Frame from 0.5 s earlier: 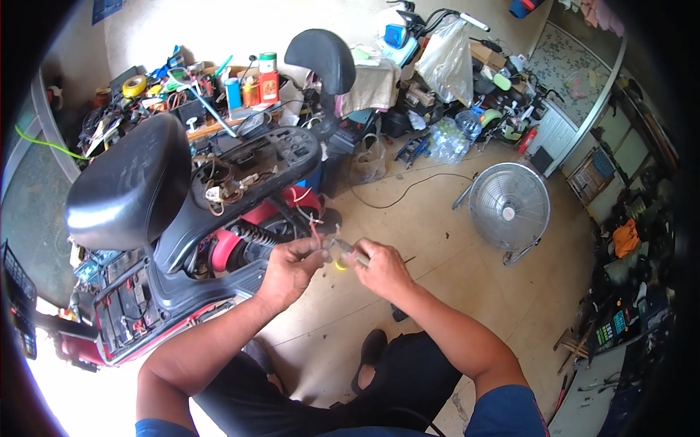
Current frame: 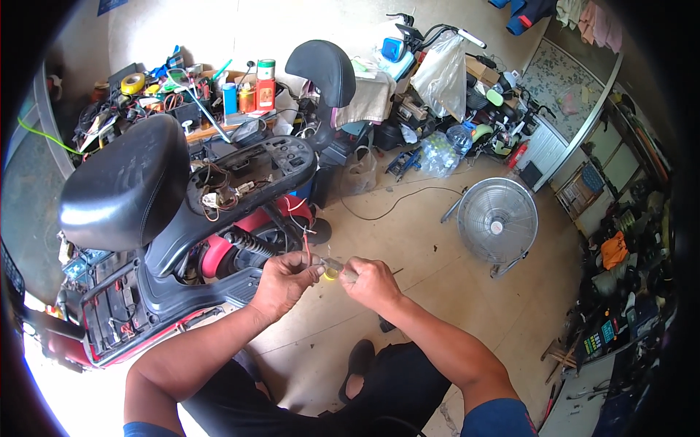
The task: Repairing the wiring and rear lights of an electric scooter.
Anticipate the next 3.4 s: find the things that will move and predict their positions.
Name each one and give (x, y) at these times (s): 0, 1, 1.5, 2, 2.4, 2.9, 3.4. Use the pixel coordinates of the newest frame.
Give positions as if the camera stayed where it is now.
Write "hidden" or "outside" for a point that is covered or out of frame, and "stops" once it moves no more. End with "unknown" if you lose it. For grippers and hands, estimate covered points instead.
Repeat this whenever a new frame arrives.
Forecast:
red wire piece: (307, 248) (302, 246) (324, 256) stops

